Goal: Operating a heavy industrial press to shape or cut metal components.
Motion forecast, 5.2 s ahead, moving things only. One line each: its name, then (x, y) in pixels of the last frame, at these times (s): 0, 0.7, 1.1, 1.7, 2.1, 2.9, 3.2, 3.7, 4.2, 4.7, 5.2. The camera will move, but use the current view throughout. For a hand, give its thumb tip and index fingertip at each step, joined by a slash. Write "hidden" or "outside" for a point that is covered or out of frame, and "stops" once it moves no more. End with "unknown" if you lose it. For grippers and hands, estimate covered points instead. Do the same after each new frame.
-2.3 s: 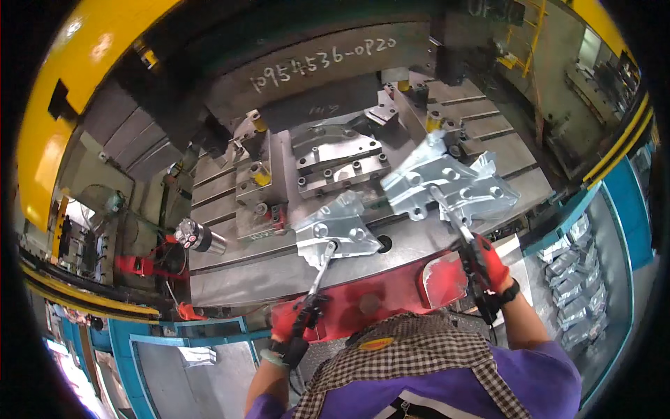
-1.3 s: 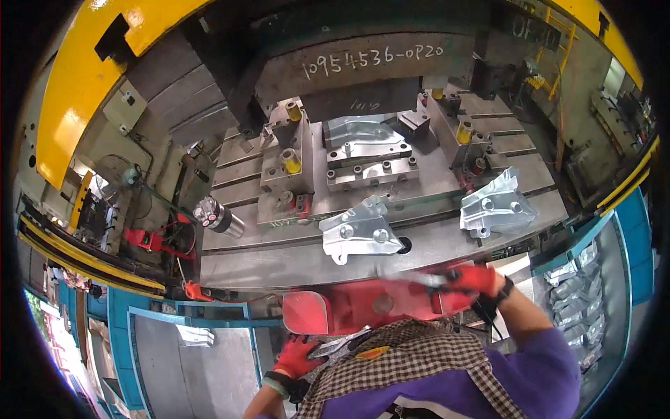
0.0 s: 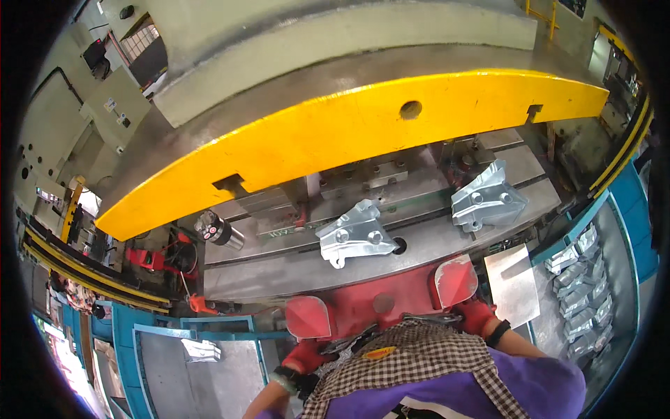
metal magnetic pickup tool: (340, 345) (333, 164) (333, 223) (344, 278) (337, 317) (336, 340) (338, 340) (339, 344) (333, 165) (329, 182) (345, 275)
metal magnetic pickup tool: (434, 317) (492, 243) (501, 243) (377, 176) (368, 164) (431, 315) (431, 316) (434, 316) (455, 263) (497, 242) (422, 200)
stamped sheet metal bracket: hidden (350, 146) (357, 176) (356, 232) (356, 235) (356, 235) (356, 235) (356, 235) (356, 235) (356, 235) hidden
stamped sheet metal bracket: (487, 200) (492, 193) (491, 196) (356, 142) (348, 141) (353, 146) (353, 146) (348, 143) (343, 141) (358, 144) (358, 228)
stamped sheet metal bracket: hidden hidden hidden (486, 199) (486, 199) (486, 199) (486, 199) (486, 199) (486, 199) (488, 196) (396, 162)
left hand: (335, 354)/(332, 337) (335, 174)/(343, 179) (314, 253)/(327, 256) (335, 306)/(343, 300) (330, 347)/(335, 335) (327, 353)/(326, 335) (328, 353)/(327, 335) (334, 356)/(333, 338) (327, 181)/(331, 179) (312, 206)/(324, 206) (334, 299)/(344, 295)
right hand: (453, 325)/(452, 306) (503, 262)/(493, 267) (512, 256)/(505, 267) (392, 175)/(385, 183) (373, 176)/(382, 173) (448, 323)/(444, 302) (448, 325)/(445, 302) (453, 327)/(451, 308) (469, 278)/(456, 280) (506, 254)/(499, 262) (442, 208)/(430, 217)

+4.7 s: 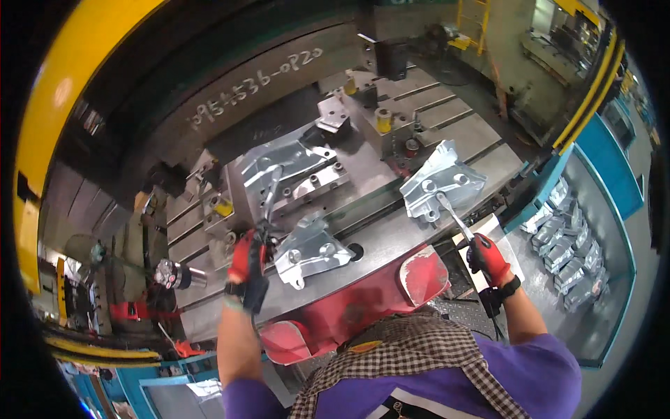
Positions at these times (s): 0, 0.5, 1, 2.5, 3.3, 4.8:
metal magnetic pickup tool: (268, 204) (309, 293) (310, 298) (282, 255) (327, 350) (325, 352)
metal magnetic pickup tool: (462, 226) (370, 201) (310, 170) (374, 215) (413, 278) (418, 312)
stamped sheet metal bracket: (283, 164) (307, 248) (306, 252) (319, 241) stops
stamped sheet metal bracket: (442, 183) (332, 168) (292, 153) (282, 152) (282, 152) hidden
left hand: (256, 234)/(270, 229) (304, 319)/(313, 312) (317, 328)/(324, 316) (297, 276)/(290, 267) (326, 376)/(318, 357) (324, 370)/(316, 348)
right hand: (474, 237)/(467, 245) (393, 206)/(383, 217) (318, 171)/(317, 184) (371, 234)/(355, 241) (431, 300)/(424, 284) (436, 317)/(428, 297)

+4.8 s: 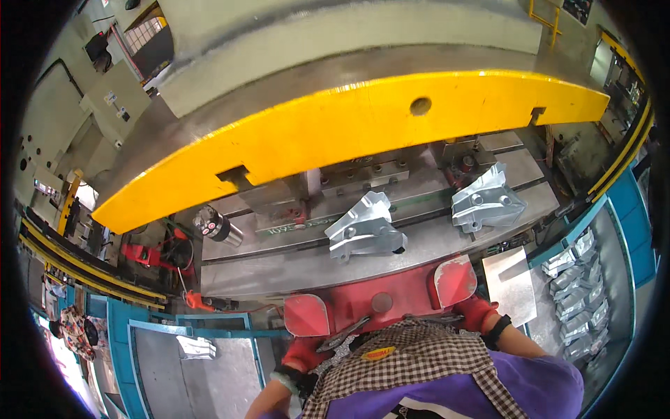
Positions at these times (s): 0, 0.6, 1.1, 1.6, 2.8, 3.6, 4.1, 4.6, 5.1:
metal magnetic pickup tool: (338, 338) (345, 163) (342, 196) (343, 265) (338, 337) (336, 337) (342, 197) (345, 157) (340, 265)
metal magnetic pickup tool: (437, 318) (463, 264) (499, 247) (419, 192) (432, 317) (431, 317) (446, 272) (497, 244) (461, 218)
stamped sheet metal bracket: hidden (349, 141) (358, 154) (362, 224) (366, 227) (366, 227) (366, 227) (366, 227) hidden
stamped sheet metal bracket: (487, 201) (487, 201) (487, 201) (391, 148) (355, 140) (355, 140) (355, 140) (357, 142) (357, 220)
stamped sheet metal bracket: hidden hidden hidden (488, 201) (488, 201) (488, 201) (488, 201) (488, 201) (438, 172)
left hand: (332, 356)/(330, 333) (346, 177)/(353, 180) (330, 214)/(344, 217) (339, 293)/(354, 291) (326, 354)/(324, 336) (329, 352)/(327, 330) (330, 217)/(340, 220) (344, 173)/(353, 179) (332, 289)/(345, 289)
right hand: (452, 327)/(449, 306) (474, 279)/(459, 285) (508, 259)/(500, 269) (438, 199)/(426, 211) (445, 330)/(443, 312) (447, 328)/(444, 310) (460, 289)/(450, 288) (507, 261)/(498, 266) (479, 234)/(470, 240)

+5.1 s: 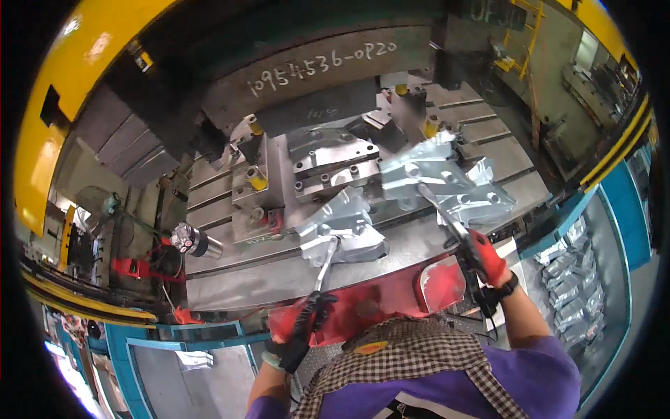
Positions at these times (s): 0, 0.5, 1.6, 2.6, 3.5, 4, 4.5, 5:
metal magnetic pickup tool: (321, 277) (311, 294) (323, 345) (308, 276) (310, 217) (322, 276) (316, 326) (324, 348)
metal magnetic pickup tool: (448, 219) (349, 157) (423, 315) (429, 291) (491, 241) (378, 176) (356, 160) (425, 320)
stamped sheet metal bracket: (422, 172) (330, 141) (332, 145) (332, 145) (337, 161) (342, 227) (345, 232) (345, 232)
stamped sheet metal bracket: (479, 198) (479, 198) (479, 198) (479, 198) (474, 197) (349, 140) (328, 139) (329, 142)
left hand: (315, 303)/(329, 300) (310, 326)/(321, 317) (316, 359)/(313, 342) (309, 283)/(313, 276) (295, 239)/(312, 246) (314, 308)/(326, 302) (306, 356)/(313, 345) (318, 362)/(317, 344)
right hand: (468, 235)/(458, 242) (359, 158)/(357, 165) (438, 324)/(434, 304) (447, 309)/(438, 304) (503, 255)/(490, 264) (398, 180)/(386, 187) (368, 175)/(372, 173) (445, 330)/(442, 309)

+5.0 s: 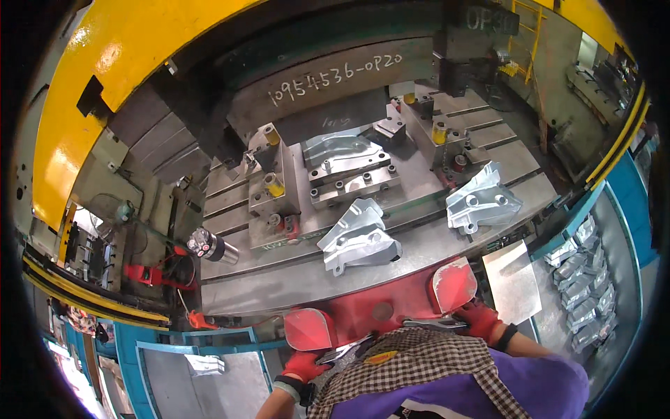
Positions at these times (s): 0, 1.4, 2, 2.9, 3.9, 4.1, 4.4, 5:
metal magnetic pickup tool: (337, 352) (326, 214) (322, 189) (325, 303) (334, 356) stops
metal magnetic pickup tool: (438, 323) (443, 286) (500, 242) (360, 169) (444, 322) stops
stamped sheet metal bracket: (341, 149) (341, 149) (345, 152) (359, 236) stops
stamped sheet metal bracket: (483, 201) (483, 201) (483, 199) (340, 152) (343, 147) stops
left hand: (331, 366)/(331, 348) (318, 243)/(324, 241) (308, 216)/(318, 218) (321, 333)/(330, 325) (328, 369)/(329, 350) (328, 366)/(328, 347) (326, 368)/(325, 349) (332, 366)/(332, 347)
right hand: (457, 332)/(454, 311) (459, 300)/(450, 299) (511, 253)/(499, 264) (367, 176)/(366, 179) (461, 332)/(455, 313) (448, 327)/(443, 311) (450, 327)/(445, 310) (452, 329)/(450, 309)

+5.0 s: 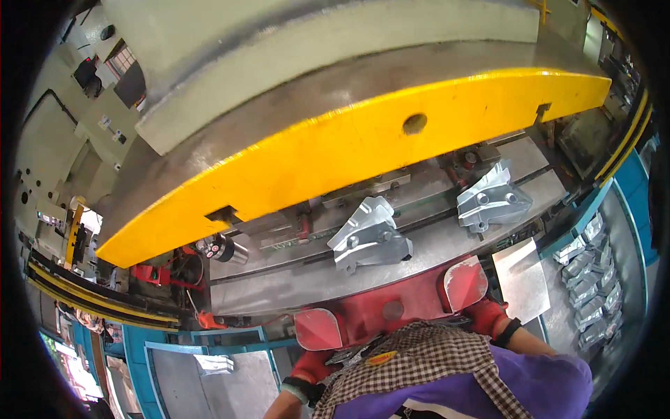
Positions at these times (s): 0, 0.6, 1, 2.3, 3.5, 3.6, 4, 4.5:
metal magnetic pickup tool: (343, 356) (337, 173) (333, 179) (337, 326) (347, 350) (347, 351) (356, 342) (339, 171)
metal magnetic pickup tool: (450, 319) (471, 264) (505, 243) (369, 165) (441, 318) (442, 319) (452, 313) (485, 257)
stamped sheet metal bracket: (349, 147) (349, 147) (353, 151) (366, 235) stops
stamped sheet metal bracket: (492, 199) (492, 199) (490, 199) (346, 149) hidden hidden hidden (351, 150)
left hand: (342, 367)/(341, 348) (326, 194)/(332, 190) (327, 187)/(338, 194) (330, 353)/(338, 343) (341, 364)/(337, 344) (341, 363)/(337, 344) (338, 357)/(338, 342) (340, 189)/(341, 183)
right hand: (462, 328)/(459, 308) (482, 278)/(469, 281) (515, 252)/(507, 261) (377, 177)/(386, 178) (459, 326)/(454, 301) (459, 326)/(454, 302) (467, 323)/(460, 310) (495, 272)/(482, 274)

